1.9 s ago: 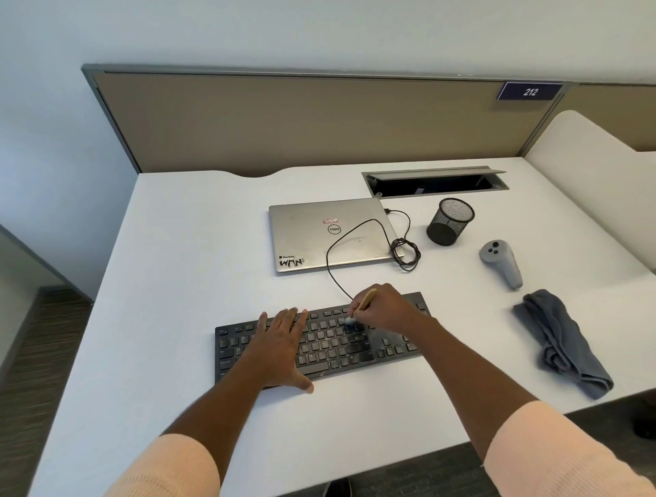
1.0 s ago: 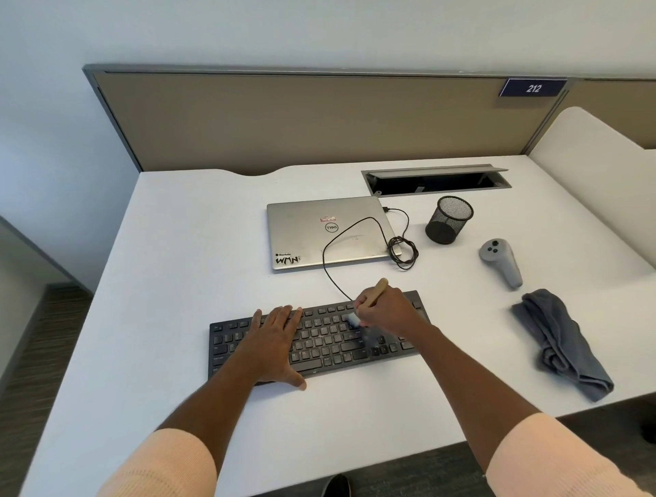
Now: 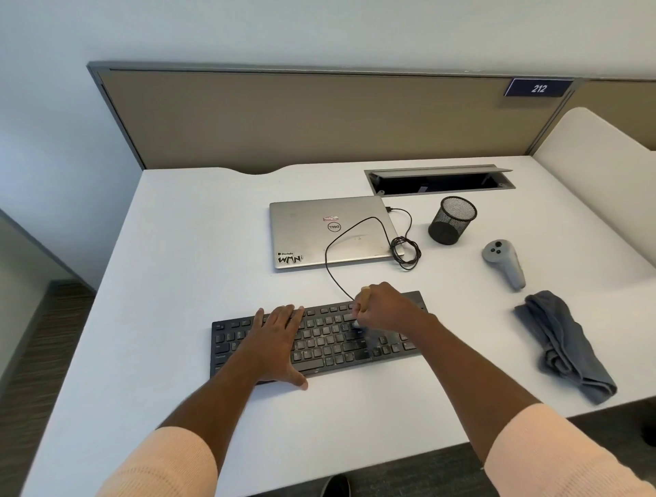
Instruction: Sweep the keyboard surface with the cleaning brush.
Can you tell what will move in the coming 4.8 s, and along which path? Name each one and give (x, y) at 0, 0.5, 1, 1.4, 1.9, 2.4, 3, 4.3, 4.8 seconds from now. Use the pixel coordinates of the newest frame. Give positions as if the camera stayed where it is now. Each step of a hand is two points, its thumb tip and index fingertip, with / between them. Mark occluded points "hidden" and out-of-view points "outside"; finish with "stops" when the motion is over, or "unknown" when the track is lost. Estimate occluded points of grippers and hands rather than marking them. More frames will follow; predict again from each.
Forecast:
small wooden-handled cleaning brush: (362, 307) (359, 307) (361, 303) (357, 301) (346, 305) (348, 312) (356, 312) (349, 296) (341, 309)
right hand: (361, 316)/(359, 320) (355, 316)/(354, 320) (355, 310)/(355, 317) (354, 306)/(353, 312) (344, 314)/(337, 316) (349, 325)/(342, 326) (363, 321)/(350, 328) (338, 301)/(346, 308) (337, 323)/(334, 324)

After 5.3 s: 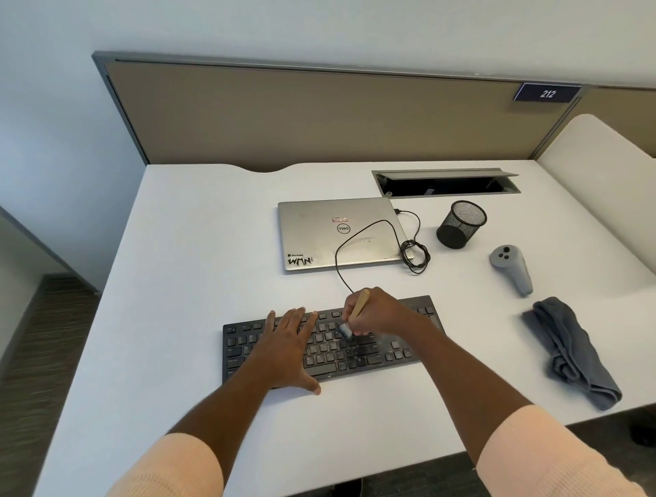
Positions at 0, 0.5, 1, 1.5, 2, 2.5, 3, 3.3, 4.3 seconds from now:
small wooden-handled cleaning brush: (356, 312) (364, 315) (369, 317) (378, 312) (359, 310) (356, 312) (354, 311) (348, 312) (341, 306)
right hand: (356, 327)/(348, 326) (363, 328)/(358, 329) (375, 327)/(370, 332) (381, 321)/(375, 326) (357, 323)/(352, 320) (356, 326)/(351, 324) (353, 322)/(349, 320) (344, 322)/(337, 323) (339, 319)/(333, 319)

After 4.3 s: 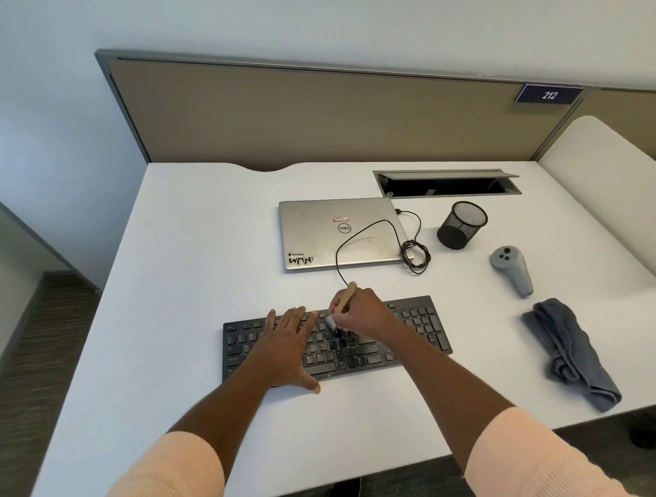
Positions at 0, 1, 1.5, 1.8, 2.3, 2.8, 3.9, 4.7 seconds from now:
small wooden-handled cleaning brush: (341, 305) (349, 322) (379, 311) (369, 294) (342, 311) (343, 313) (329, 315) (346, 320)
right hand: (339, 319)/(333, 318) (347, 331)/(341, 334) (378, 315)/(380, 322) (363, 307)/(357, 304) (342, 325)/(336, 325) (345, 325)/(339, 326) (326, 329)/(321, 330) (344, 328)/(342, 332)

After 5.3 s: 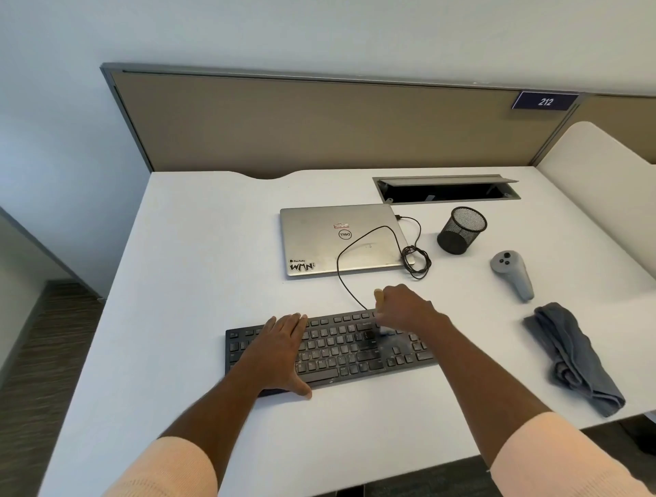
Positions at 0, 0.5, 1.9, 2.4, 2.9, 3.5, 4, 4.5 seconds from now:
small wooden-handled cleaning brush: (381, 310) (336, 314) (321, 316) (321, 325) (331, 331) (333, 311) (325, 311) (321, 323)
left hand: (316, 388)/(307, 309) (307, 389)/(296, 310) (307, 389)/(295, 312) (307, 389)/(295, 312) (306, 389)/(296, 312) (308, 388)/(297, 311) (307, 389)/(296, 312) (293, 391)/(285, 312)
right hand: (379, 306)/(386, 310) (329, 324)/(326, 324) (313, 320)/(321, 328) (318, 335)/(313, 336) (337, 336)/(325, 343) (333, 322)/(326, 326) (322, 324)/(319, 326) (318, 335)/(318, 337)

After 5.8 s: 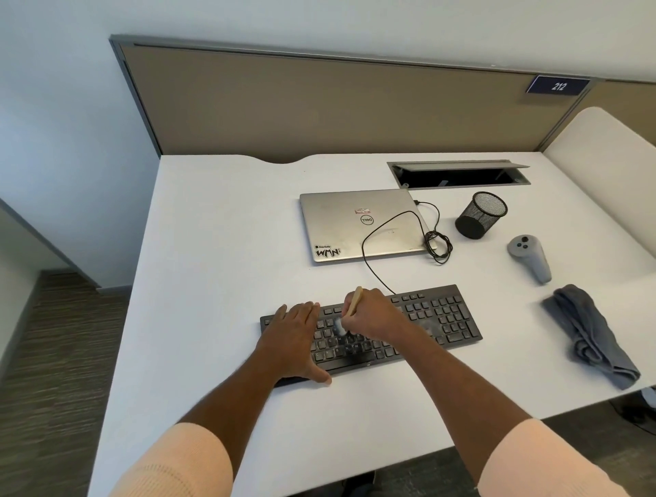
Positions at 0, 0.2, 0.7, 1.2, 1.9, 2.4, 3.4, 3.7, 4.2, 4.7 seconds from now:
small wooden-handled cleaning brush: (350, 310) (351, 297) (343, 307) (347, 305) (347, 301) (355, 295) (345, 312) (348, 307) (360, 307) (379, 304)
right hand: (346, 320)/(345, 322) (345, 306)/(342, 306) (338, 317)/(336, 319) (347, 314)/(339, 319) (341, 308)/(344, 316) (345, 295)/(354, 311) (335, 319)/(347, 322) (340, 317)/(346, 317) (360, 319)/(356, 321) (381, 313)/(372, 318)

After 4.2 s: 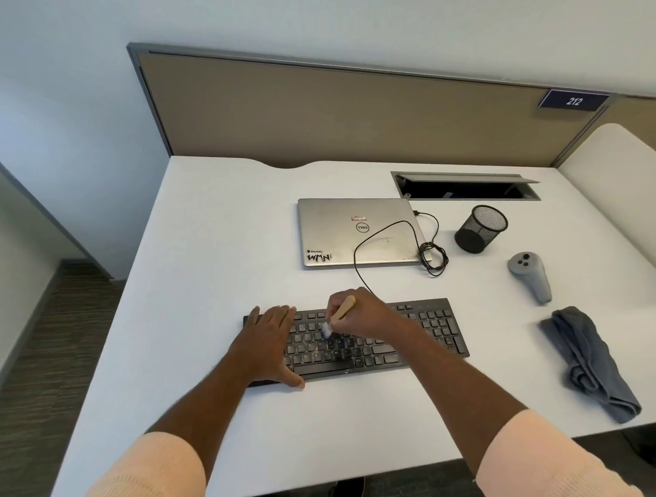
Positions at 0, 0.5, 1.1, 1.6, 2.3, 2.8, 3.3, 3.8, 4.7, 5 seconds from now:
small wooden-handled cleaning brush: (339, 314) (360, 312) (388, 317) (367, 300) (319, 317) (326, 311) (333, 314) (319, 315) (311, 314) (311, 314)
right hand: (338, 325)/(334, 327) (361, 321)/(351, 325) (394, 323)/(384, 328) (355, 308)/(353, 304) (314, 327)/(312, 331) (323, 319)/(320, 324) (328, 324)/(325, 328) (316, 325)/(310, 331) (310, 322)/(308, 331) (308, 320)/(310, 330)

